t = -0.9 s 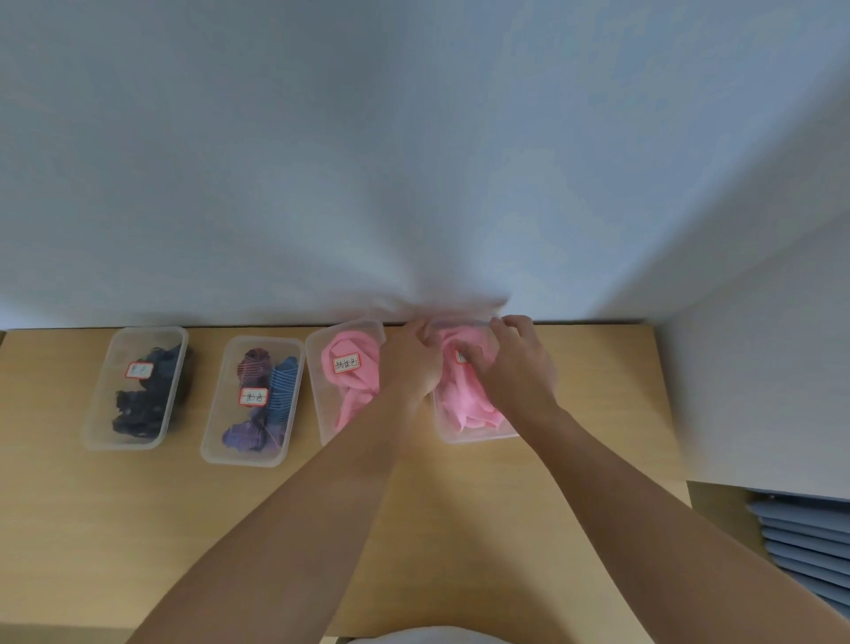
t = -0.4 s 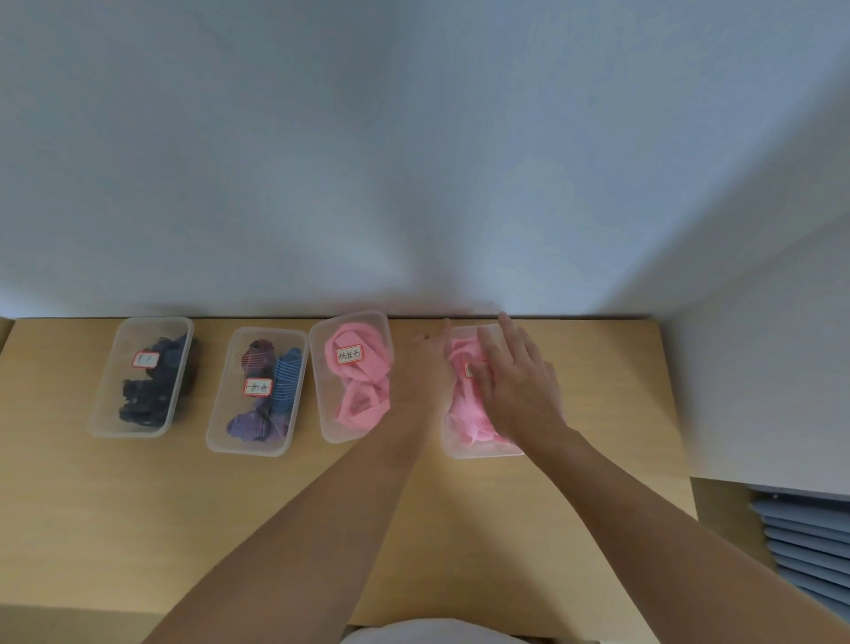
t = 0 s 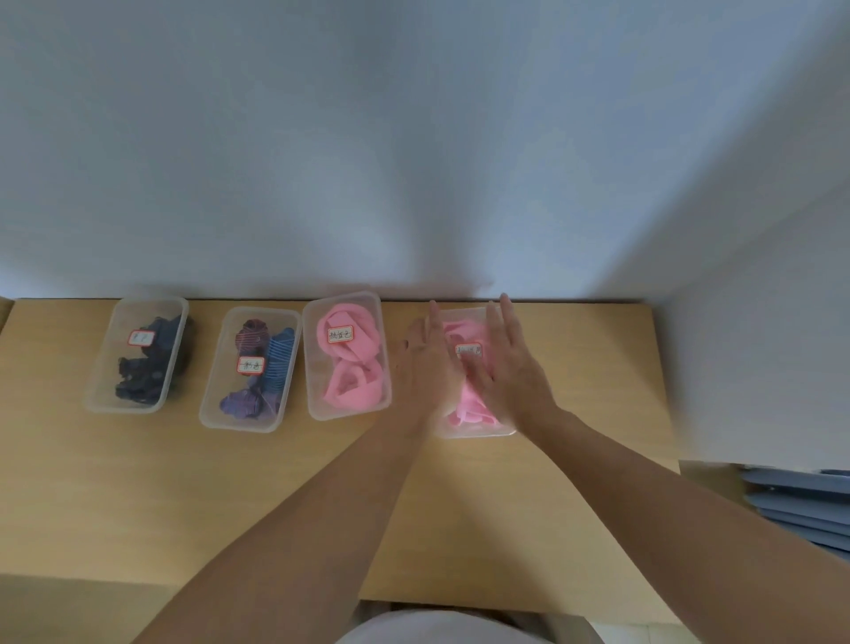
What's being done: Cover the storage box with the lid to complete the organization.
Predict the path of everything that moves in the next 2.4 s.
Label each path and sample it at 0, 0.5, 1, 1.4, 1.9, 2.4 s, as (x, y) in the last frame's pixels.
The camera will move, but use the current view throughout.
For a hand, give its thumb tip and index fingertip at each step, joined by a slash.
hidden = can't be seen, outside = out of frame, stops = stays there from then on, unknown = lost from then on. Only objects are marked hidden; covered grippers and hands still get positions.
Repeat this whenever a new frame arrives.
left hand: (446, 345)/(424, 301) (483, 350)/(427, 308) (480, 353)/(424, 320) (476, 354)/(431, 315) (482, 358)/(444, 316) (509, 393)/(465, 333)
right hand: (468, 344)/(485, 312) (509, 350)/(511, 344) (501, 364)/(511, 335) (508, 376)/(508, 356) (483, 394)/(491, 339) (463, 447)/(479, 340)

